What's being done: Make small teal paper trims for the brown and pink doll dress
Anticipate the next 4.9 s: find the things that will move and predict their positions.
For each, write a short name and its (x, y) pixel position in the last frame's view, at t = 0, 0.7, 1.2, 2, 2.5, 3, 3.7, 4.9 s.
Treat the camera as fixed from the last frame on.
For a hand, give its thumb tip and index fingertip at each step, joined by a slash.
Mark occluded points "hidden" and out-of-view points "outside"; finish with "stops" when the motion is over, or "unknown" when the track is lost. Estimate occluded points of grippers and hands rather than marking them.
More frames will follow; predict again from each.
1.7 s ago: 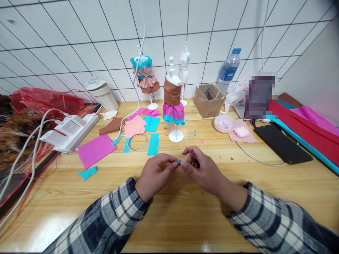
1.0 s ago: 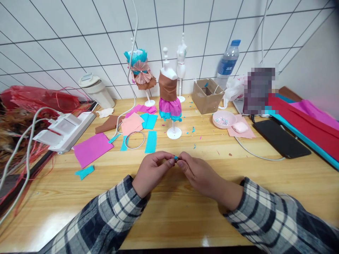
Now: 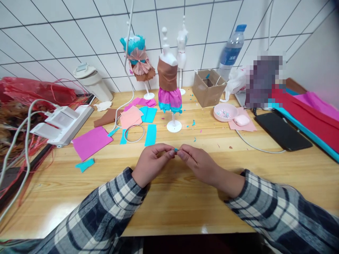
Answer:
small teal paper bow: (176, 150) (175, 148) (177, 152) (178, 157) (179, 159) (179, 158) (178, 153) (178, 151)
black thread snips: hidden (190, 145) (215, 149) stops
left hand: (176, 153)/(176, 155) (176, 150)/(174, 143) (179, 154)/(171, 148) (178, 155)/(177, 156) (179, 158)/(177, 160) (179, 157)/(177, 157) (178, 152)/(175, 154) (179, 155)/(176, 154)
right hand: (177, 154)/(183, 162) (185, 148)/(189, 150) (180, 152)/(180, 152) (179, 153)/(182, 155) (180, 154)/(181, 158) (181, 154)/(181, 158) (179, 155)/(179, 156) (180, 153)/(181, 154)

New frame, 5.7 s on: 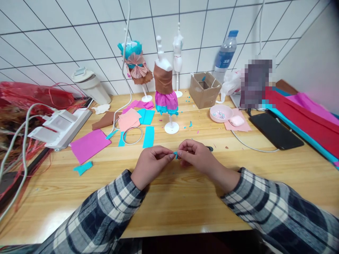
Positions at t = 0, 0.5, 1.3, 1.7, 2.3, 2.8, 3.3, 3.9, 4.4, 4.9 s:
left hand: (176, 155)/(174, 157) (176, 156)/(174, 157) (177, 155)/(174, 157) (173, 157)/(172, 158) (172, 153)/(170, 149) (175, 154)/(175, 154) (176, 156)/(174, 157) (177, 156)/(175, 157) (176, 152)/(174, 151) (175, 153)/(172, 156)
right hand: (176, 153)/(180, 153) (177, 153)/(180, 154) (177, 149)/(179, 151) (178, 156)/(176, 146) (179, 155)/(175, 150) (177, 155)/(175, 151) (177, 156)/(176, 156) (176, 154)/(176, 151) (178, 153)/(179, 153) (178, 154)/(179, 156)

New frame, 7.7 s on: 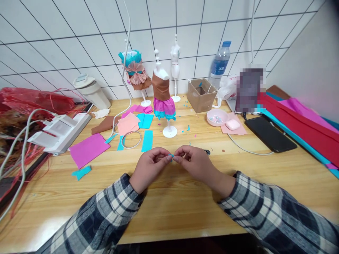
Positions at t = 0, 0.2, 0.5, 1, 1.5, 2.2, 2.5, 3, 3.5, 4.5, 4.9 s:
left hand: (174, 158)/(171, 158) (174, 156)/(170, 156) (175, 157)/(172, 156) (177, 164)/(175, 164) (174, 161)/(172, 159) (173, 159)/(171, 160) (173, 157)/(171, 159) (172, 155)/(169, 157) (173, 158)/(171, 160) (173, 160)/(171, 162) (175, 160)/(172, 160)

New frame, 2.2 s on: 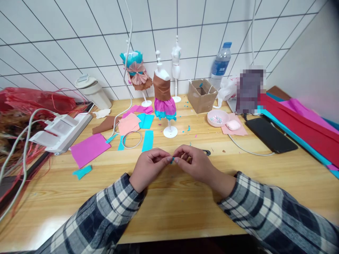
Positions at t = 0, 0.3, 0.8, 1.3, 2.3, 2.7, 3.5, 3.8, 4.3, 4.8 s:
small teal paper bow: (173, 159) (173, 158) (173, 155) (174, 160) (173, 156) (173, 155) (173, 156) (174, 162) (172, 157) (177, 166)
black thread snips: (207, 152) (207, 152) (207, 152) (207, 152) (207, 152) (207, 152) (207, 152) (207, 152) (192, 150) (184, 151)
left hand: (174, 159)/(172, 161) (173, 157)/(171, 159) (173, 155)/(170, 157) (173, 158)/(172, 160) (174, 160)/(171, 162) (175, 160)/(173, 160) (176, 160)/(173, 162) (177, 162)/(174, 165) (174, 160)/(169, 162) (176, 169)/(173, 170)
right hand: (175, 160)/(175, 160) (176, 158)/(177, 159) (175, 158)/(176, 157) (175, 159)/(175, 161) (176, 157)/(178, 159) (176, 156)/(178, 158) (176, 157)/(174, 151) (175, 159)/(176, 159) (193, 145)/(195, 144) (184, 149)/(184, 152)

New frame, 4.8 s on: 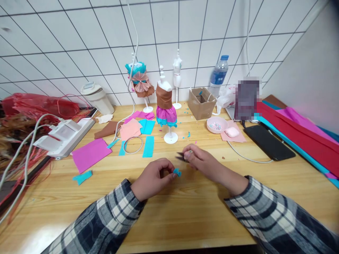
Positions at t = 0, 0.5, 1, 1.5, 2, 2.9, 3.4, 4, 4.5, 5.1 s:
small teal paper bow: (177, 172) (176, 164) (177, 162) (175, 164) (175, 162) (172, 161) (173, 162) (173, 163) (173, 163) (171, 161)
black thread snips: (184, 157) (186, 158) (186, 157) (187, 155) (189, 154) (182, 166) (182, 166) (182, 167) (181, 167) (194, 148)
left hand: (176, 175)/(173, 176) (178, 171)/(175, 170) (177, 168)/(176, 166) (175, 165)/(173, 165) (176, 164)/(174, 166) (172, 162)/(170, 164) (173, 164)/(171, 165) (173, 165)/(171, 166) (173, 164)/(171, 165) (172, 161)/(169, 166)
right hand: (184, 155)/(184, 158) (178, 165)/(183, 168) (180, 164)/(185, 167) (180, 158)/(177, 161) (177, 161)/(179, 162) (181, 157)/(188, 175) (180, 158)/(188, 175) (179, 160)/(189, 175) (179, 161)/(190, 175) (185, 159)/(181, 152)

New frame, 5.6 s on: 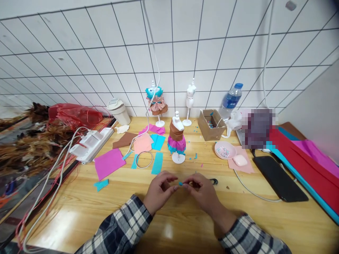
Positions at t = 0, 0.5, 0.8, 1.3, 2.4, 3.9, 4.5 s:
small teal paper bow: (181, 184) (174, 195) (172, 191) (172, 191) (172, 191) (172, 191) hidden
thin white tape roll: (144, 159) (144, 159) (144, 159) (145, 159) (175, 179) (173, 185) (175, 184)
left hand: (177, 185)/(177, 181) (158, 175)/(160, 171) (158, 171)/(160, 170) (153, 170)/(155, 163) (173, 195)/(178, 191) (178, 202)/(182, 194) (174, 199)/(180, 197)
right hand: (184, 184)/(184, 185) (183, 200)/(179, 201) (190, 187)/(184, 183) (194, 180)/(189, 177) (179, 193)/(181, 181) (179, 199)/(178, 185) (180, 199)/(184, 199)

